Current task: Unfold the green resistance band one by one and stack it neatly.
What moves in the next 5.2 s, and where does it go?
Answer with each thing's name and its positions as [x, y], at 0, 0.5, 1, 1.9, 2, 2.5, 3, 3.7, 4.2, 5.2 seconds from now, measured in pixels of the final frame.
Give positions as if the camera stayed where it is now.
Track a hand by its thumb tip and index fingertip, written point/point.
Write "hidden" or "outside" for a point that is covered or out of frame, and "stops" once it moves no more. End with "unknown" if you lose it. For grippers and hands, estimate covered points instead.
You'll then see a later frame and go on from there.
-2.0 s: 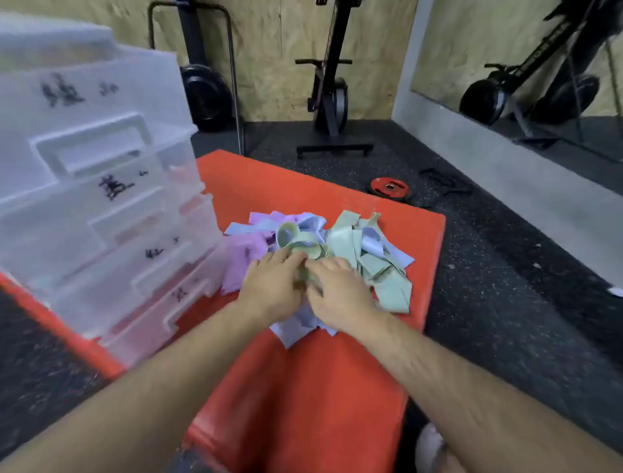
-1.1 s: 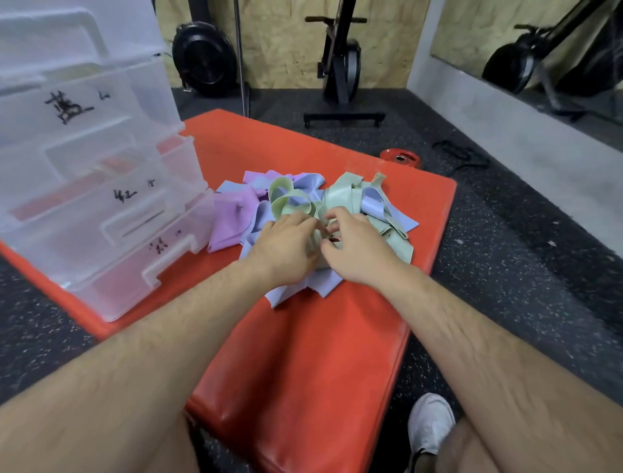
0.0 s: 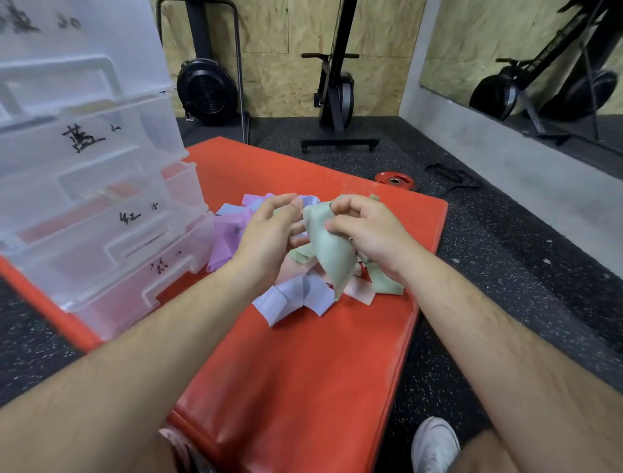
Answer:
green resistance band: [331, 246] [311, 289] [301, 331] [266, 317] [274, 323] [288, 338] [283, 343] stops
green resistance band: [283, 221] [283, 221] [283, 221] [283, 221] [283, 221] [283, 221] [283, 221] [283, 221] [280, 221] [304, 270]
left hand: [302, 204]/[302, 208] [308, 280]/[298, 252] [284, 268]/[276, 275] [215, 299]/[206, 304] [206, 307]/[196, 310] [214, 334]/[198, 337] [206, 343]/[200, 335] [263, 273]/[266, 271] [300, 262]/[289, 263] [290, 235]/[285, 235]
right hand: [327, 225]/[327, 217] [326, 250]/[324, 241] [279, 303]/[272, 281] [281, 347]/[294, 335] [303, 350]/[310, 335] [357, 336]/[355, 331] [357, 341]/[351, 331] [308, 294]/[298, 279] [321, 268]/[312, 269] [295, 247]/[294, 252]

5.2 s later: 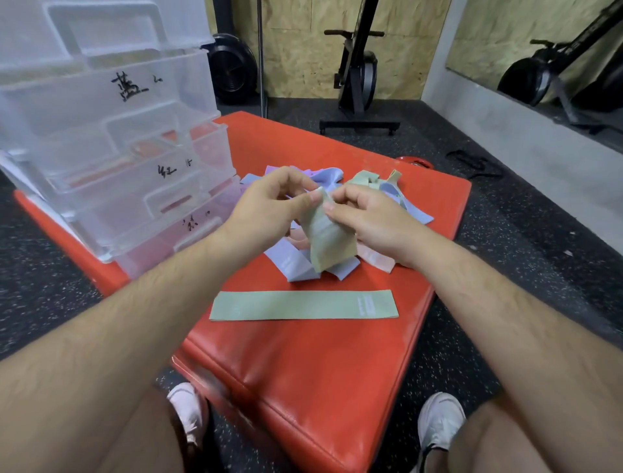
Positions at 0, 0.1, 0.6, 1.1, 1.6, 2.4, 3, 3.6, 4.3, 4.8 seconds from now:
green resistance band: [328, 234] [326, 237] [311, 242] [324, 258] [310, 298] [310, 305] [305, 307] [318, 304] stops
left hand: [320, 192]/[316, 193] [315, 198]/[310, 199] [297, 209]/[291, 212] [247, 212]/[241, 215] [233, 261]/[230, 266] [235, 289]/[227, 288] [224, 295]/[222, 291] [300, 272]/[304, 273] [360, 258]/[370, 243] [384, 230]/[383, 210]
right hand: [324, 206]/[322, 212] [314, 214]/[321, 222] [302, 246]/[317, 241] [360, 274]/[359, 264] [387, 291]/[380, 288] [387, 301]/[391, 286] [383, 307]/[386, 300] [398, 267]/[398, 266] [406, 265]/[397, 241] [400, 212]/[399, 215]

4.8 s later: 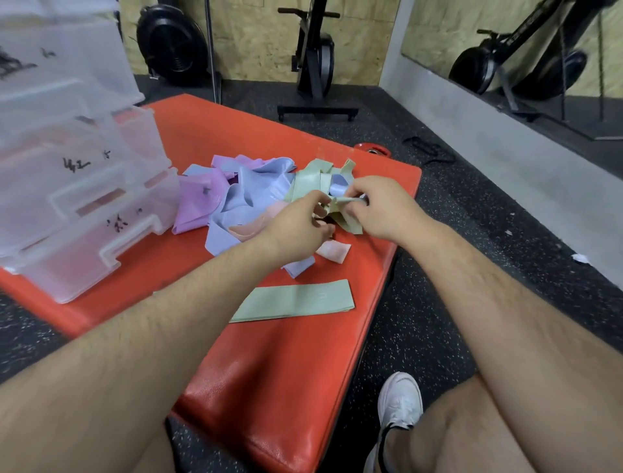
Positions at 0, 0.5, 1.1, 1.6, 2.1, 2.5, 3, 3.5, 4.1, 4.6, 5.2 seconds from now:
green resistance band: [345, 213] [319, 175] [314, 208] [291, 230] [260, 235] [254, 244] [254, 269] [251, 271] [264, 266] [258, 286] [260, 300]
left hand: [332, 223]/[332, 201] [302, 151]/[310, 153] [308, 169]/[306, 172] [267, 184]/[270, 172] [233, 211]/[232, 199] [187, 227]/[182, 213] [173, 246]/[171, 232] [165, 254]/[158, 244] [157, 286]/[160, 277] [157, 290]/[158, 281] [167, 301]/[164, 296]
right hand: [348, 204]/[348, 206] [335, 140]/[325, 130] [318, 185]/[319, 166] [286, 196]/[287, 188] [240, 223]/[254, 220] [282, 250]/[291, 238] [335, 261]/[316, 254] [323, 283]/[347, 277] [358, 252]/[364, 249] [351, 268]/[346, 275] [343, 289]/[340, 276]

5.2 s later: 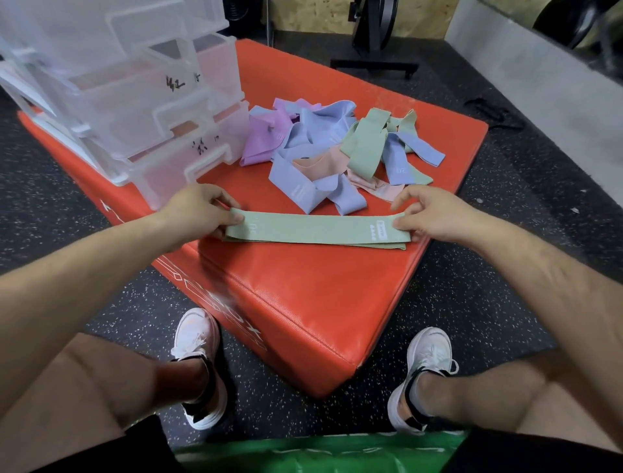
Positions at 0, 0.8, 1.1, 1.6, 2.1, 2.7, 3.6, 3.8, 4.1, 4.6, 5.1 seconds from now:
green resistance band: [367, 142] [367, 142] [367, 142] [372, 127] [388, 121] [355, 114] [335, 173] [315, 203] [301, 208] [311, 223] [331, 210]
left hand: [240, 218]/[237, 213] [239, 221]/[235, 217] [265, 188]/[264, 189] [349, 155]/[352, 141] [378, 115]/[381, 117] [336, 70]/[338, 99] [325, 127]/[313, 128] [303, 167]/[300, 139] [288, 196]/[291, 155] [268, 190]/[265, 180] [249, 197]/[249, 184]
right hand: [397, 226]/[395, 214] [390, 228]/[395, 232] [364, 201]/[372, 207] [358, 167]/[368, 177] [409, 126]/[392, 114] [371, 129]/[363, 114] [336, 144]/[340, 137] [310, 180]/[307, 168] [306, 201]/[296, 167] [290, 213]/[316, 211] [388, 221]/[391, 214]

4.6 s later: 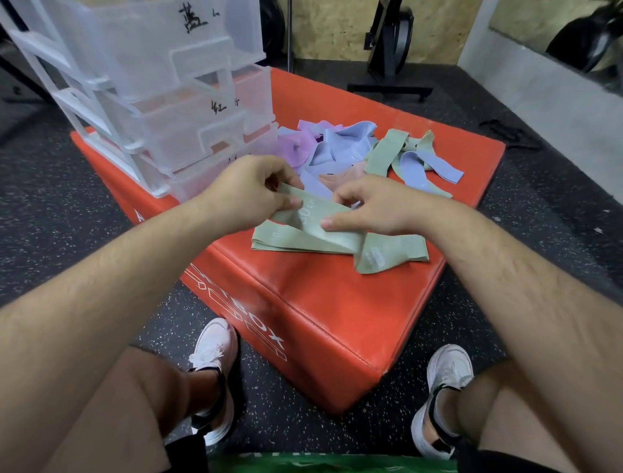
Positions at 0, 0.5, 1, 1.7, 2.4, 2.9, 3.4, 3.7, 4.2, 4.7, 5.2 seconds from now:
green resistance band: [341, 232] [358, 221] [341, 236] [344, 241] [350, 234] stops
green resistance band: [386, 152] [386, 152] [386, 152] [386, 152] [386, 152] [386, 152] [386, 152] [386, 152] [385, 164] [364, 168] [336, 171]
left hand: [299, 202]/[297, 192] [279, 209]/[280, 197] [263, 221]/[268, 216] [268, 229]/[266, 226] [369, 186]/[370, 181] [368, 182]/[363, 188] [353, 186]/[355, 178] [352, 181]/[349, 177] [384, 156]/[376, 161] [363, 150]/[354, 155] [305, 143]/[301, 146]
right hand: [320, 223]/[342, 222] [411, 233]/[413, 227] [412, 245]/[412, 230] [410, 247]/[412, 244] [381, 183]/[373, 189] [381, 189]/[367, 191] [371, 185]/[368, 191] [381, 179]/[377, 170] [388, 175]/[388, 152] [368, 164]/[375, 171] [380, 189]/[390, 186]

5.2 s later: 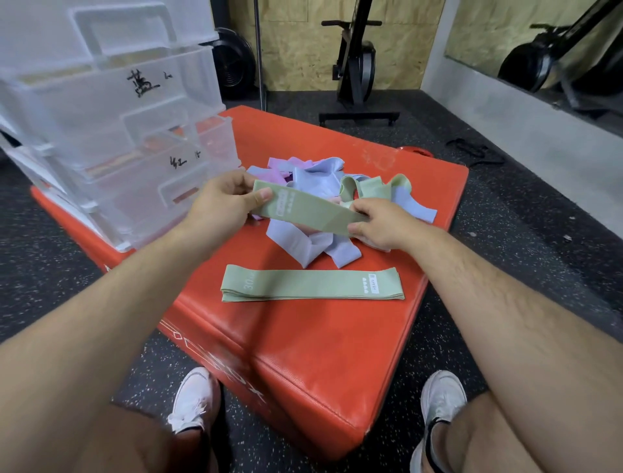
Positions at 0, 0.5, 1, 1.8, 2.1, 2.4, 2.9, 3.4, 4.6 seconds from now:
green resistance band: [307, 210] [284, 183] [287, 206] [273, 229] [279, 223] [305, 246] [314, 279] [313, 280] [331, 283]
green resistance band: [382, 188] [382, 188] [382, 188] [382, 188] [382, 188] [382, 188] [382, 188] [382, 188] [357, 202]
left hand: [269, 193]/[263, 197] [224, 180]/[226, 183] [221, 192]/[218, 197] [219, 206]/[215, 211] [212, 212]/[201, 213] [226, 251]/[214, 247] [241, 277]/[226, 269] [246, 274]/[233, 271] [340, 189]/[341, 162]
right hand: [350, 227]/[359, 225] [344, 180]/[347, 186] [362, 209]/[360, 214] [332, 231]/[320, 206] [349, 201]/[357, 216] [384, 240]/[391, 239] [390, 274]/[396, 275] [386, 274]/[389, 276] [371, 198]/[351, 185]

